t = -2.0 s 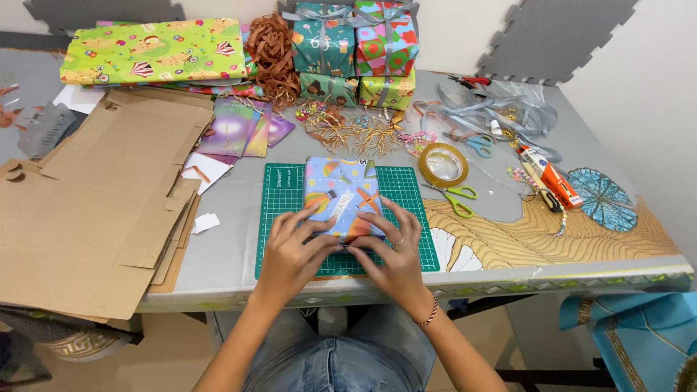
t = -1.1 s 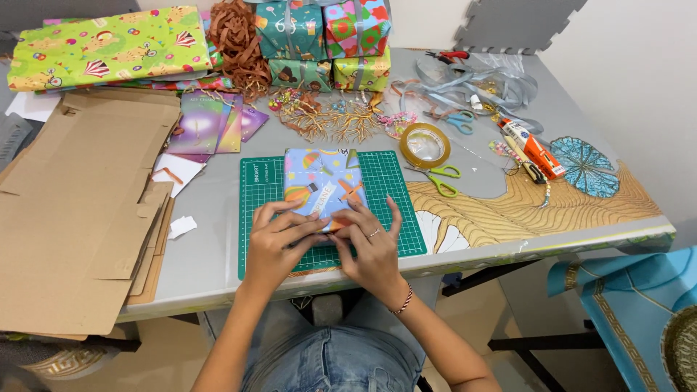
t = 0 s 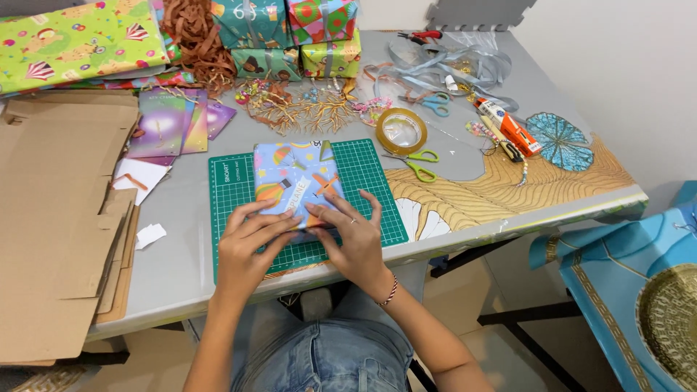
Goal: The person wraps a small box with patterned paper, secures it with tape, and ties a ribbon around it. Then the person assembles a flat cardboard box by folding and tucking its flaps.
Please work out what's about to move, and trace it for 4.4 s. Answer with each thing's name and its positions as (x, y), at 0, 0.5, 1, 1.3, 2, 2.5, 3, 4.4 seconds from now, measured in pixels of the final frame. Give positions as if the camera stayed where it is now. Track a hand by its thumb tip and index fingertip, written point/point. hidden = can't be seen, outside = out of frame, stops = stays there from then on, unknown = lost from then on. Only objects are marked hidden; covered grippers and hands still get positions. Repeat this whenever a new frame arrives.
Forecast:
left hand: (296, 230)/(299, 221) (296, 229)/(297, 222) (301, 233)/(290, 234) (310, 246)/(299, 235) (311, 246)/(302, 243) (312, 250)/(303, 245) (308, 246)/(297, 244) (309, 238)/(302, 240)
right hand: (309, 227)/(312, 214) (320, 231)/(323, 228) (313, 236)/(317, 232) (313, 237)/(318, 236) (311, 235)/(313, 235) (313, 239)/(319, 240) (311, 245)/(308, 238) (308, 237)/(314, 237)

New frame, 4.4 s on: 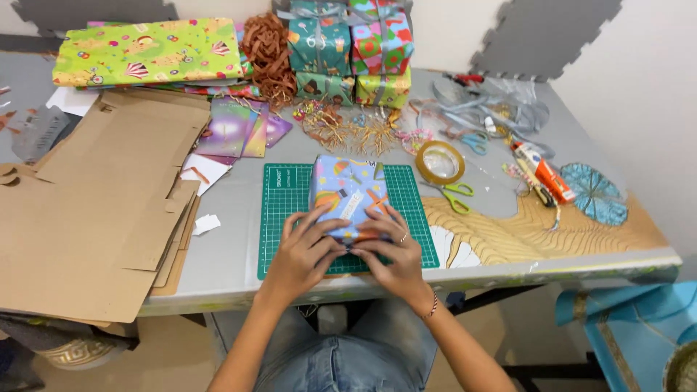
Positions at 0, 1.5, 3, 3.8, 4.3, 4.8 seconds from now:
small piece of clear tape: hidden hidden (526, 270) (522, 275) (521, 276) (536, 306)
left hand: (349, 249)/(342, 250) (339, 247)/(340, 235) (334, 249)/(340, 238) stops
right hand: (349, 248)/(355, 248) (346, 244)/(358, 239) (566, 294)/(544, 295) (519, 284)/(514, 286) (519, 285)/(514, 291) (545, 303)/(540, 309)

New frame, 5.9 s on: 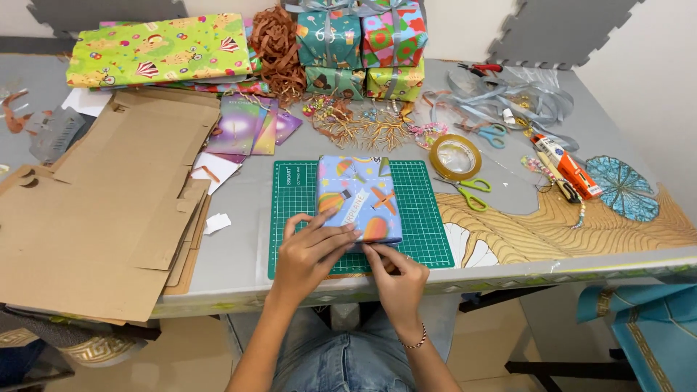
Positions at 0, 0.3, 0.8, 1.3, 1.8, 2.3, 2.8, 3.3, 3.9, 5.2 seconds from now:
box wrapped in blue airplane-patterned paper: (358, 199) (361, 200) (357, 201) (357, 196) (351, 196) (353, 198) (357, 196) (360, 199) (359, 218) (371, 241)
left hand: (353, 240)/(358, 236) (352, 241)/(358, 236) (352, 243)/(358, 235) (350, 242)/(359, 233) (352, 244)/(357, 227) (349, 246)/(357, 225) (344, 238)/(348, 219) (325, 213)/(311, 169) (296, 251)/(296, 197) (334, 169)/(352, 176)
right hand: (366, 248)/(369, 247) (362, 246)/(365, 247) (361, 245)/(366, 248) (362, 240)/(371, 244) (375, 238)/(391, 225) (364, 241)/(370, 214) (379, 231)/(381, 205) (394, 213)/(403, 176) (406, 238)/(407, 189) (380, 182)/(366, 187)

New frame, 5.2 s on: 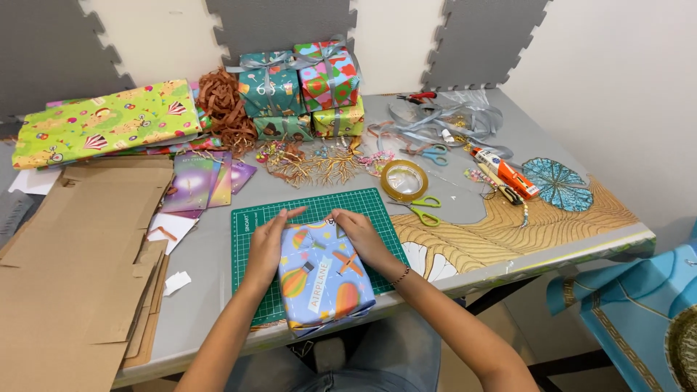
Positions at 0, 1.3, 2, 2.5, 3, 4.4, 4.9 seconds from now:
box wrapped in blue airplane-patterned paper: (323, 274) (299, 258) stops
long silver-blue ribbon: (470, 122) (465, 127) (473, 124) (485, 96) (400, 15) (438, 1) outside
left hand: (286, 211)/(307, 214) (234, 156)/(242, 152) (291, 151)/(303, 147) (283, 148)/(290, 143) outside (429, 34)/outside unknown
right hand: (334, 215)/(322, 222) (471, 135)/(469, 122) (476, 134)/(472, 128) (510, 39)/(511, 40) outside outside outside

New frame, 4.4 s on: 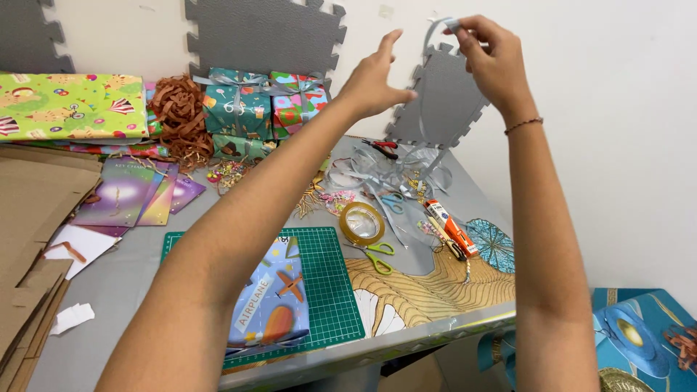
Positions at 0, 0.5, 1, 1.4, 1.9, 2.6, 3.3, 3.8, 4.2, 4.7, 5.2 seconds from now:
box wrapped in blue airplane-patterned paper: (268, 296) (268, 296) (268, 296) (255, 291) (255, 227) (250, 283) (248, 280) (273, 268) (302, 272) (297, 287) (290, 266)
long silver-blue ribbon: (425, 71) (553, 21) outside (175, 336) outside (157, 386) (245, 384) (259, 374) outside (62, 372) (184, 342)
right hand: (460, 31)/(448, 33) (573, 46)/(559, 70) (482, 180)/(468, 212) (287, 228)/(300, 231) (321, 241)/(316, 218) (392, 246)/(390, 261) (273, 334)/(268, 278) (301, 292)/(294, 251) (322, 338)/(308, 333) (337, 351)/(320, 346) (356, 255)/(349, 277)

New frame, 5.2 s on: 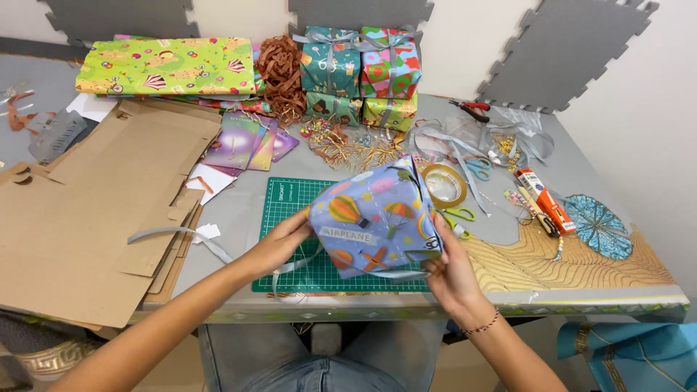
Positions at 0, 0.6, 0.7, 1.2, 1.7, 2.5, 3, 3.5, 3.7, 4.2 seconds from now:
box wrapped in blue airplane-patterned paper: (376, 220) (390, 202) (405, 191) (405, 187) (402, 191) (404, 188) (373, 202) (358, 219) stops
long silver-blue ribbon: (289, 268) (342, 245) (320, 245) (330, 237) (328, 240) (324, 242) (309, 251) (313, 274) (314, 265) (306, 258)
left hand: (314, 225)/(331, 213) (319, 194)/(327, 208) (318, 199)/(325, 215) (296, 202)/(304, 222) (295, 205)/(301, 226) (295, 218)/(303, 242) (292, 242)/(280, 260) (292, 272)/(272, 283) (291, 265)/(283, 255) (305, 214)/(312, 203)
right hand: (442, 216)/(432, 235) (412, 230)/(408, 240) (428, 219)/(410, 240) (432, 217)/(409, 240) (433, 220)/(412, 244) (441, 223)/(412, 243) (416, 212)/(384, 269) (446, 209)/(428, 259) (440, 209)/(417, 230) (408, 184)/(399, 221)

